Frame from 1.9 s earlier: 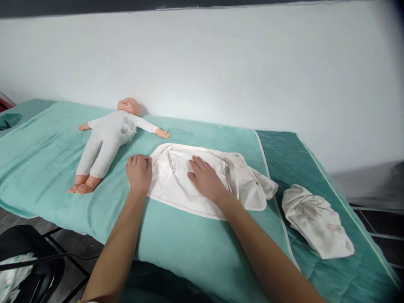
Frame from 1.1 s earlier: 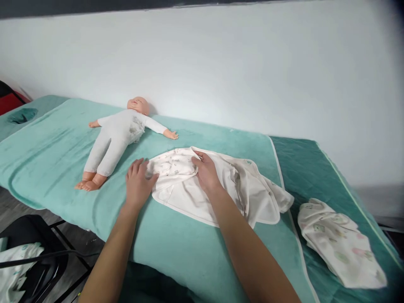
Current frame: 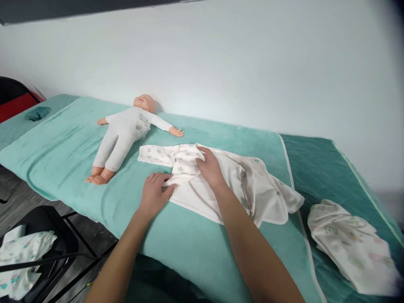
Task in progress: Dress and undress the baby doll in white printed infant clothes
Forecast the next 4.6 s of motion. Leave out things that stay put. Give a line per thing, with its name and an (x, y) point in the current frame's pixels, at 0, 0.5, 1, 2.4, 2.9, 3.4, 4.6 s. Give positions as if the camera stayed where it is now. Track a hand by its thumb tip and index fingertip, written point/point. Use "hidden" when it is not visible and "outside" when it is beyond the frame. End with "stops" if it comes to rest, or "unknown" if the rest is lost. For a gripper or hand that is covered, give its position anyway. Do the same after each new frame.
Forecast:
left hand: (174, 183)/(171, 179) (178, 198)/(183, 190) (154, 186)/(150, 180) unknown
right hand: (197, 159)/(196, 148) (203, 157)/(203, 149) (180, 164)/(177, 154) unknown

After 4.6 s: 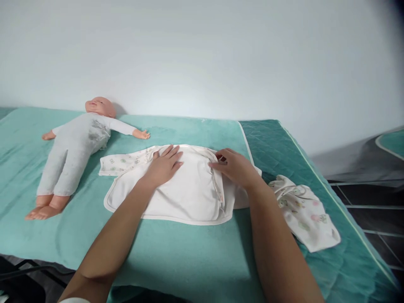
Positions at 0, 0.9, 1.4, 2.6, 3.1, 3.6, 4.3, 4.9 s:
white printed baby shirt: (186, 183) (181, 184) (174, 184) (151, 191) (151, 191) (151, 191) (151, 191) (155, 194)
baby doll: (77, 141) (77, 141) (77, 141) (77, 141) (81, 145) (94, 144) (187, 181) (189, 177)
left hand: (181, 162)/(183, 154) (160, 164)/(164, 157) (145, 163)/(148, 154) (108, 199)/(112, 196) (57, 160)/(65, 155) (76, 143)/(92, 150) (171, 188)/(173, 181) (149, 171)/(151, 169)
right hand: (214, 161)/(217, 160) (193, 165)/(191, 154) (182, 170)/(187, 157) (152, 227)/(154, 198) (106, 125)/(116, 119) unknown

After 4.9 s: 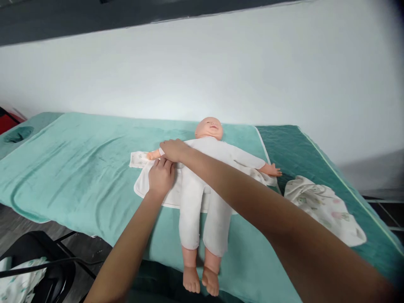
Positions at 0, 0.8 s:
left hand: (172, 164)/(173, 163) (160, 157)/(160, 158)

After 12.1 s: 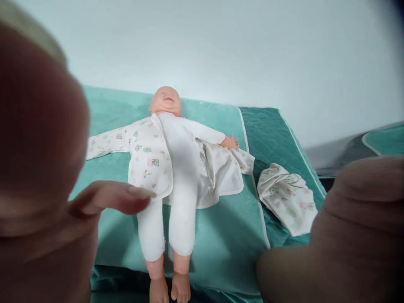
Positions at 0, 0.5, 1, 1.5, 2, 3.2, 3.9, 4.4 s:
white printed baby shirt: (157, 156) (157, 156) (157, 156) (160, 159) (162, 159) (204, 149) (170, 150) (173, 147)
baby doll: (174, 164) (174, 164) (174, 164) (174, 164) (174, 164) (158, 160) (165, 167) (165, 167)

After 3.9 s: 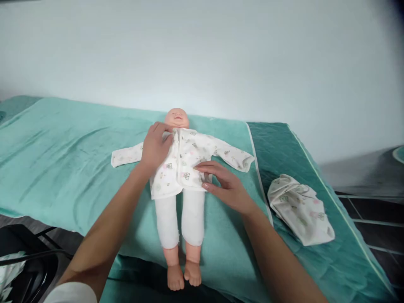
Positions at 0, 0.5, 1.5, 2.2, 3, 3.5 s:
white printed baby shirt: (183, 160) (186, 157) (186, 159) (189, 153) stops
baby doll: (181, 173) (181, 173) (182, 173) (184, 160) stops
left hand: (169, 137)/(171, 136) (154, 196)/(154, 186) (156, 156)/(163, 157) (154, 134)/(165, 134) (131, 139)/(129, 135) (128, 139)/(121, 136)
right hand: (202, 185)/(195, 172) (209, 192)/(210, 191) (205, 157)/(200, 155) (216, 142)/(211, 138) (236, 141)/(237, 137) (260, 152)/(270, 148)

